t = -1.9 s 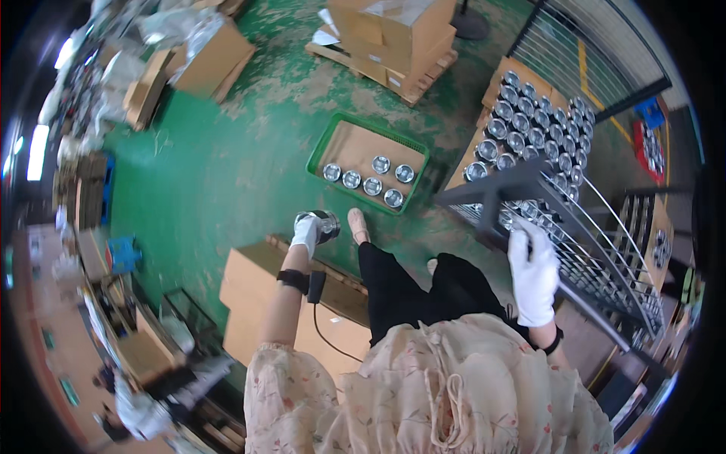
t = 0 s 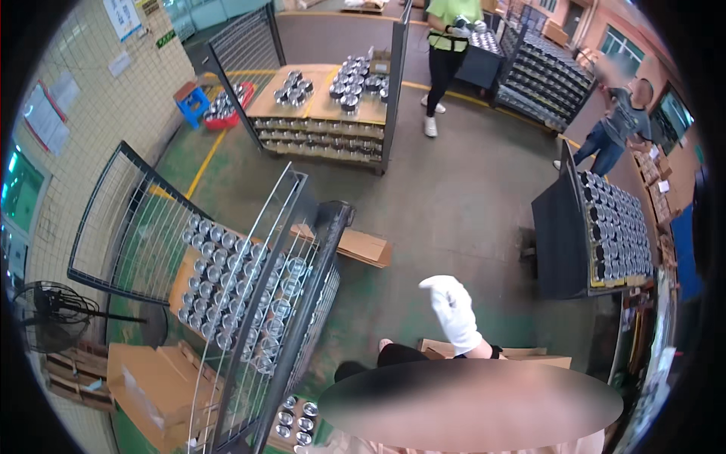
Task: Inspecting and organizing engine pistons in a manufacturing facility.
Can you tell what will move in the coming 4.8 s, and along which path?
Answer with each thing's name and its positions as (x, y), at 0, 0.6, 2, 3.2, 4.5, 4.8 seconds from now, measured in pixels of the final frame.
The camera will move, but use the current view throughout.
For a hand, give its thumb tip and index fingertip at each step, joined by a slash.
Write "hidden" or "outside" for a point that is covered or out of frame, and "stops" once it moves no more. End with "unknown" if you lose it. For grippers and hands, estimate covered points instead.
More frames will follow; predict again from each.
silver engine piston: (349, 103) (349, 103) (344, 127) (262, 57) stops
left hand: (318, 443)/(314, 443) (385, 374)/(380, 375) (261, 159)/(260, 166) (248, 59)/(248, 55) (264, 42)/(258, 47) (257, 58)/(249, 53)
right hand: (424, 296)/(419, 294) (420, 173)/(417, 172) (340, 131)/(339, 131) (276, 46)/(267, 56) (271, 59)/(262, 66) (271, 53)/(263, 60)

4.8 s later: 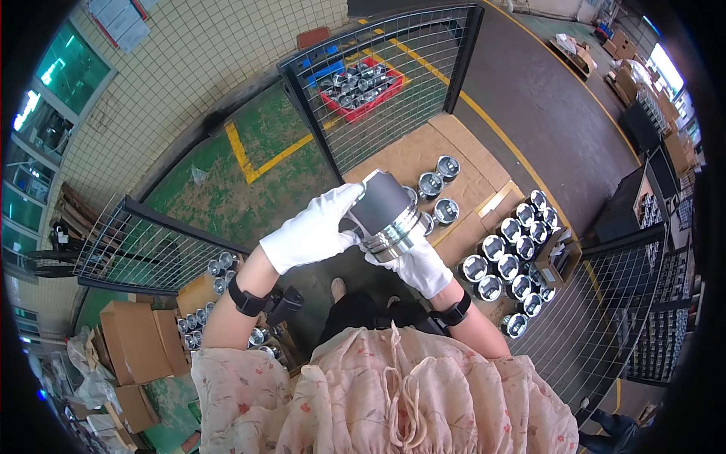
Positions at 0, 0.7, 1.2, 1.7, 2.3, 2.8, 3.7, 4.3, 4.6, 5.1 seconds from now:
silver engine piston: (386, 215) (378, 223) (377, 226) (384, 224) (388, 214) (404, 217) (396, 231) (343, 220) (310, 214) (321, 217)
dark gray sandpaper sheet: hidden hidden hidden hidden hidden hidden hidden (379, 219) (349, 223) (349, 189)
left hand: (356, 240)/(355, 186) (357, 255)/(345, 200) (344, 215)/(354, 196) (356, 199)/(369, 190) (375, 180)/(381, 178) (408, 193)/(413, 200) (389, 213)/(387, 214) (343, 201)/(331, 213) (298, 189)/(304, 201) (304, 189)/(311, 200)
right hand: (399, 236)/(380, 216) (387, 248)/(393, 205) (389, 250)/(382, 219) (398, 250)/(375, 231) (399, 235)/(370, 228) (431, 243)/(419, 236) (572, 262)/(571, 264) (378, 239)/(370, 219) (344, 244)/(336, 224) (350, 221)/(340, 199)

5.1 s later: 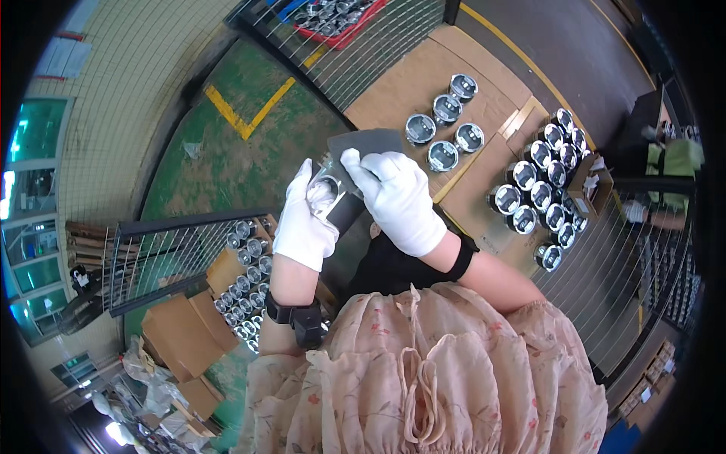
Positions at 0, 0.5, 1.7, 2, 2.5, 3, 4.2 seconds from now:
silver engine piston: (337, 191) (340, 192) (332, 208) (323, 191) (311, 205) (369, 220) (356, 231)
dark gray sandpaper sheet: (364, 151) (393, 179) (368, 156) (384, 177) (385, 194) hidden (399, 208)
left hand: (307, 160)/(319, 174) (306, 172)/(321, 173) (302, 175)/(322, 171) (281, 170)/(302, 172) (326, 243)/(324, 229) (367, 261)/(357, 235) (324, 210)/(347, 210)
right hand: (373, 190)/(357, 168) (392, 204)/(381, 182) (361, 196)/(347, 169) (381, 199)/(372, 185) (397, 175)/(388, 174) (370, 192)/(355, 193) (402, 234)/(381, 223)

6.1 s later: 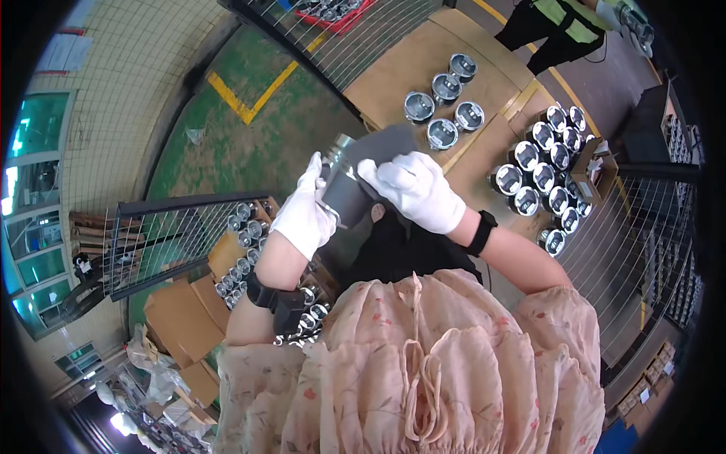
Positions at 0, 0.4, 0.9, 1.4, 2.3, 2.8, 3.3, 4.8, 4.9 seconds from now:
silver engine piston: (346, 182) (349, 175) (351, 174) (363, 186) (324, 217) (348, 156) (360, 145) (397, 377) (402, 385)
dark gray sandpaper sheet: (380, 153) (401, 172) (385, 83) (412, 157) (594, 168) hidden hidden hidden hidden
left hand: (314, 158)/(325, 166) (315, 147)/(321, 170) (309, 142)/(313, 159) (330, 157)/(340, 167) (323, 204)/(302, 194) (284, 134)/(313, 155) (318, 137)/(304, 82) (373, 398)/(384, 381) (379, 410)/(397, 388)
right hand: (389, 190)/(377, 172) (390, 199)/(384, 191) (402, 107)/(391, 82) (408, 189)/(390, 169) (584, 184)/(589, 176) (402, 179)/(366, 196) (373, 166)/(332, 178) (369, 322)/(384, 324) (371, 322)/(385, 324)

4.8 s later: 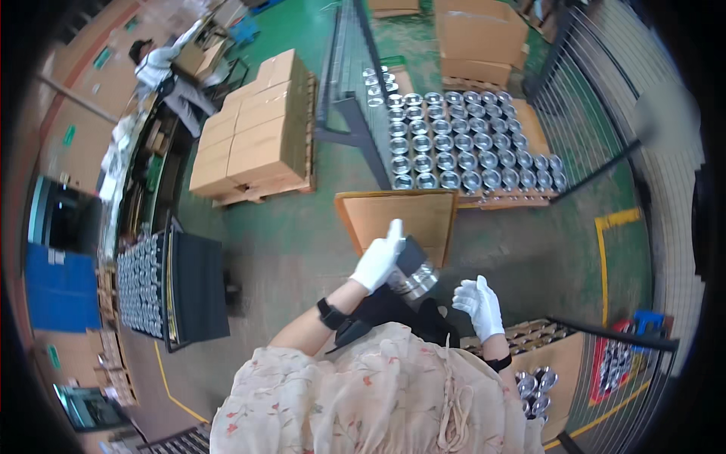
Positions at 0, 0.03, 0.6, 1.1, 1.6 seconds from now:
silver engine piston: (410, 269) (392, 266) (241, 190) (255, 123) (294, 71)
left hand: (397, 229)/(404, 247) (370, 222)/(383, 253) (217, 172)/(232, 187) (242, 107)/(246, 123) (289, 53)/(294, 64)
right hand: (482, 276)/(465, 283) (477, 274)/(461, 281) (303, 183)/(303, 190) (312, 95)/(312, 98) (323, 12)/(333, 14)

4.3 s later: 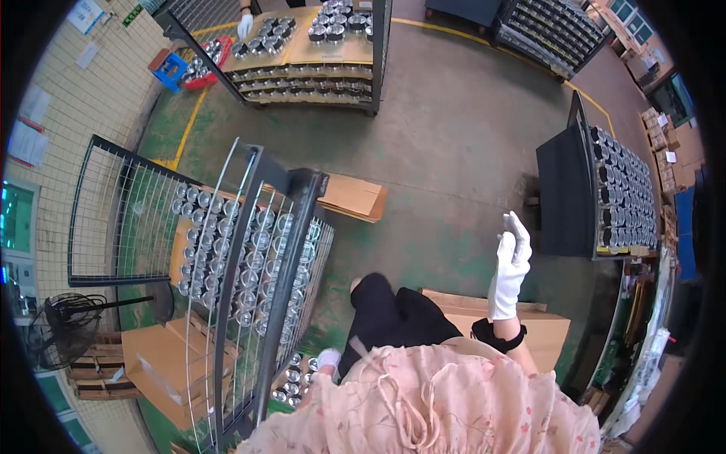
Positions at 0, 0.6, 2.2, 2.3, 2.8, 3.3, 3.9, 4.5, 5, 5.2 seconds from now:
silver engine piston: (318, 34) (318, 34) (344, 46) (324, 49) (238, 26) (222, 37) (212, 28) (212, 27) (220, 22) (233, 11)
left hand: (338, 355)/(337, 357) (380, 284)/(378, 289) (282, 118)/(282, 124) (275, 106)/(275, 111) (221, 32)/(227, 32) (193, 51)/(204, 46) (199, 31)/(193, 39) (201, 40)/(206, 31) (231, 16)/(203, 26) (244, 8)/(210, 8)
right hand: (505, 237)/(511, 218) (481, 104)/(479, 91) (347, 46)/(347, 51) (328, 48)/(324, 55) (230, 21)/(227, 27) (225, 22)/(220, 37) (222, 20)/(212, 24) (226, 18)/(208, 3) (224, 15)/(215, 29) (227, 14)/(216, 26)

